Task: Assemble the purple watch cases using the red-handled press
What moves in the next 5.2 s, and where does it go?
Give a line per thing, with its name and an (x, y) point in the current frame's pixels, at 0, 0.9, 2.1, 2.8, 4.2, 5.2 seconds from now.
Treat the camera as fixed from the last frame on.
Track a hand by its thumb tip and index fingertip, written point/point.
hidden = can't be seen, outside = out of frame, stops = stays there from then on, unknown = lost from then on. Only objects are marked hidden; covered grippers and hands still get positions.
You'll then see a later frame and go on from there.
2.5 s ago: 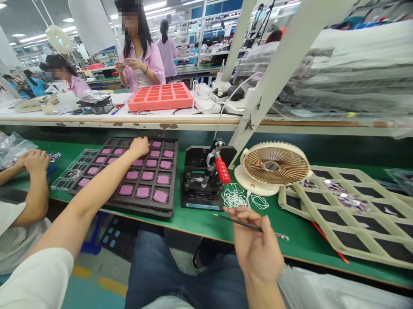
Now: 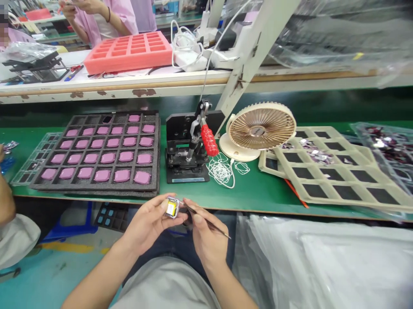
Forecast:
purple watch case: (172, 208) (180, 221) (184, 210) (178, 206) (204, 237) (212, 255)
black tweezers: (208, 221) (342, 171) (346, 181) (204, 222) outside outside
left hand: (169, 202)/(176, 196) (178, 213)/(183, 204) (180, 202)/(183, 197) (178, 212)/(172, 200) (206, 233)/(204, 221) (206, 250)/(218, 240)
right hand: (194, 217)/(198, 212) (322, 157)/(297, 163) (296, 169)/(304, 164) (186, 216)/(184, 222) outside outside

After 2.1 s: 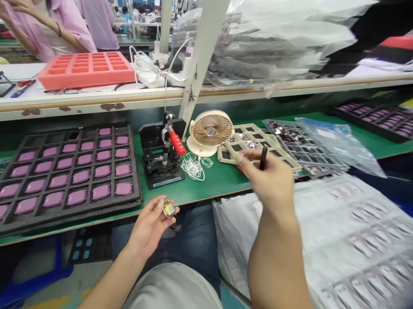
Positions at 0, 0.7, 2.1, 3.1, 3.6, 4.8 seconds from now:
purple watch case: (168, 209) (163, 205) (189, 229) (198, 240) (183, 236) (177, 225)
black tweezers: (263, 158) (186, 213) (409, 255) (373, 265) (208, 223) (200, 246)
purple watch back cover: hidden hidden hidden (323, 232) (187, 222) (178, 224)
left hand: (164, 202)/(165, 197) (163, 211)/(157, 202) (190, 224)/(187, 215) (192, 236)/(200, 225) (179, 232)/(185, 222) (178, 238)/(174, 214)
right hand: (238, 155)/(242, 151) (171, 213)/(170, 220) (386, 253)/(386, 254) (314, 232)/(328, 233) (194, 218)/(193, 227) (184, 235)/(180, 227)

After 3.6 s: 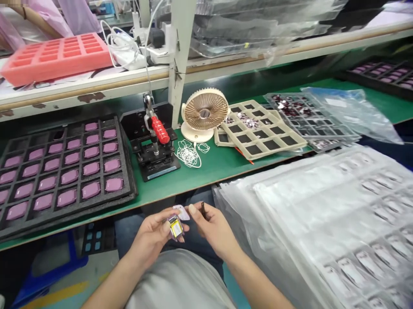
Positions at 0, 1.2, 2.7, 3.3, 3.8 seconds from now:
purple watch case: (176, 227) (170, 217) (168, 177) (170, 180) (166, 180)
black tweezers: (203, 211) (193, 236) hidden hidden (208, 125)
red press handle: (160, 130) (160, 130) (160, 130) (168, 134) (153, 53)
purple watch back cover: (181, 212) (171, 216) hidden hidden hidden
left hand: (171, 224)/(179, 213) (171, 230)/(167, 206) (168, 182)/(171, 178) (170, 182)/(173, 181) (164, 182)/(169, 177)
right hand: (188, 208)/(188, 216) (178, 227)/(172, 219) (174, 153)/(171, 139) (164, 145)/(155, 137) (187, 115)/(181, 112)

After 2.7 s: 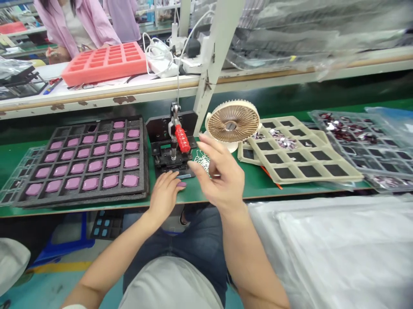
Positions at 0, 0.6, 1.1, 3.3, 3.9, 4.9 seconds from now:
purple watch case: (92, 127) (92, 127) (92, 127) (92, 127) (92, 127) (74, 141)
black tweezers: hidden hidden (233, 141) (163, 95) hidden (218, 211)
red press handle: (182, 139) (189, 143) (188, 69) (171, 57) hidden (189, 141)
right hand: (192, 163)/(191, 149) (184, 154)/(176, 145) (212, 129)/(206, 124) (120, 84)/(131, 87) (176, 141)/(169, 133) (204, 207)/(201, 201)

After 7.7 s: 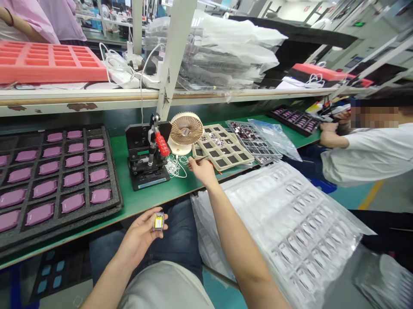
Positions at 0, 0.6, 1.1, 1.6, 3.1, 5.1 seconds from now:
purple watch case: (158, 221) (156, 229) (160, 226) (160, 212) (159, 215) (174, 238)
black tweezers: (201, 160) hidden hidden (199, 232) (177, 228) hidden
left hand: (157, 217)/(161, 209) (155, 222)/(158, 218) (159, 219)/(161, 215) (159, 208)/(156, 205) (162, 221)/(155, 208) (174, 238)/(179, 222)
right hand: (188, 157)/(187, 164) (217, 140)/(220, 138) (219, 141)/(221, 140) (188, 210)/(181, 207) (167, 222)/(165, 211) (216, 228)/(216, 222)

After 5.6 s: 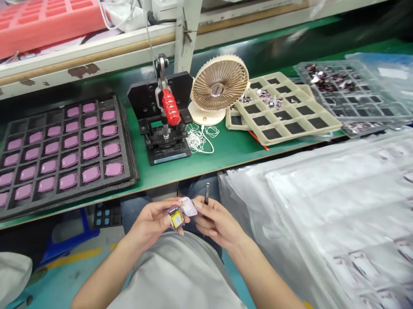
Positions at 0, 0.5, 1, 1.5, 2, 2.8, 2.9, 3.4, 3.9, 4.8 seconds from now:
purple watch case: (176, 218) (181, 221) (173, 207) (172, 208) (170, 201) (174, 209) (176, 200) (170, 203) (171, 173) (165, 172)
black tweezers: (206, 197) (210, 200) (205, 230) (197, 241) (196, 231) (194, 218) (193, 205) (188, 195) (204, 165) hidden
purple watch back cover: (188, 206) (190, 211) (176, 206) (173, 207) (171, 200) (174, 207) (176, 200) (170, 202) (171, 173) (165, 172)
left hand: (173, 221)/(181, 205) (179, 226)/(186, 208) (170, 213)/(170, 198) (172, 219)/(166, 198) (168, 201)/(165, 190) (173, 208)/(175, 203) (174, 207)/(173, 191) (169, 204)/(172, 197) (167, 176)/(175, 169) (162, 176)/(167, 168)
right hand: (194, 205)/(196, 212) (193, 211)/(190, 210) (181, 217)/(178, 212) (182, 219)/(175, 213) (176, 207)/(176, 197) (177, 213)/(176, 213) (178, 203)/(181, 211) (176, 191)/(181, 211) (190, 154)/(186, 167) (173, 151)/(164, 145)

